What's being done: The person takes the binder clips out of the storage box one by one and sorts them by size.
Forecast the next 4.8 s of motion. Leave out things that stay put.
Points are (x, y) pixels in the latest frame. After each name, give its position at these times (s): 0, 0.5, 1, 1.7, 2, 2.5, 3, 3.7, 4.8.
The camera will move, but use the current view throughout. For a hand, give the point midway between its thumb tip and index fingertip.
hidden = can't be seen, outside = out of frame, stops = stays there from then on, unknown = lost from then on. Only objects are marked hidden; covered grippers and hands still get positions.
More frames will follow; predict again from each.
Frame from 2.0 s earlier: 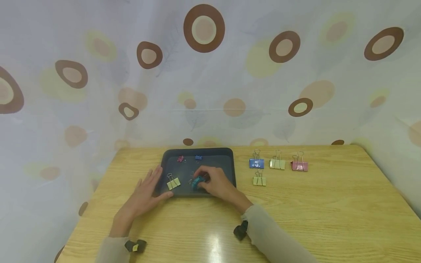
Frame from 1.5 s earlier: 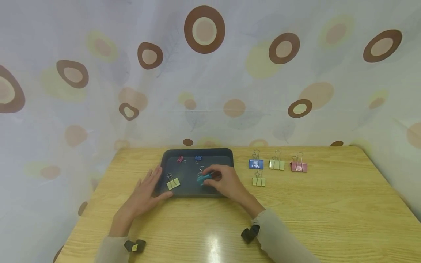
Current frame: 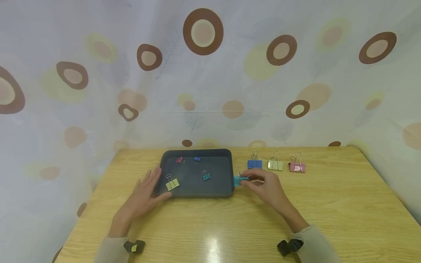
medium teal binder clip: hidden (258, 176) (272, 175) (277, 181) stops

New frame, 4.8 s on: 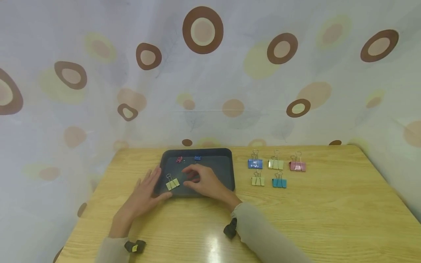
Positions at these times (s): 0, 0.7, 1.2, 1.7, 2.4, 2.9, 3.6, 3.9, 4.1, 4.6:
medium yellow binder clip: (172, 184) (172, 184) (174, 184) (179, 179) (197, 184) (218, 187) (248, 186) (265, 184) (277, 183) (294, 179)
right hand: (189, 176) (180, 181) (181, 181) (186, 176) (202, 181) (222, 183) (252, 181) (268, 180) (279, 179) (297, 175)

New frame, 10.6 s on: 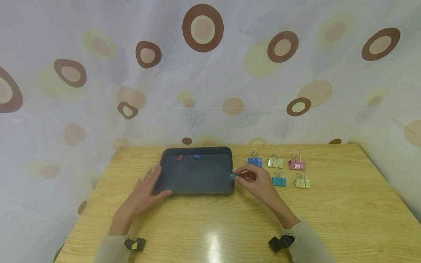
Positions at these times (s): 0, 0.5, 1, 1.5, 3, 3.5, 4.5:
small teal binder clip: hidden (249, 187) (257, 195) (257, 196) hidden hidden (259, 197)

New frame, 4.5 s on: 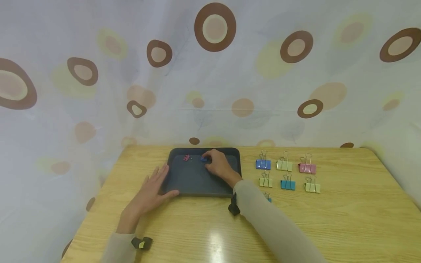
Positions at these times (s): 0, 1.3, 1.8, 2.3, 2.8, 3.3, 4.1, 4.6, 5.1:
small blue binder clip: (204, 159) (210, 166) (220, 164) (234, 166) (247, 174) (263, 183) (285, 199) (288, 201) (290, 201)
right hand: (209, 160) (216, 163) (226, 162) (239, 164) (251, 174) (265, 183) (288, 197) (291, 198) (288, 185)

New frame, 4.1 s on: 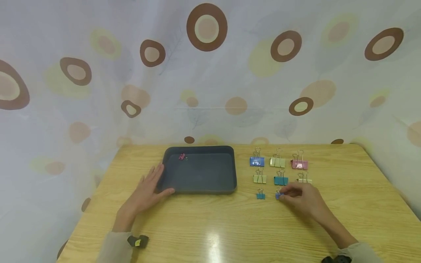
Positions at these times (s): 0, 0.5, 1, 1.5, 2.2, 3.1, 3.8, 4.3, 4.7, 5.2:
right hand: (281, 193) (284, 194) (280, 181) (252, 176) (217, 170) (192, 159) (188, 156) (186, 159) (189, 155) (192, 157)

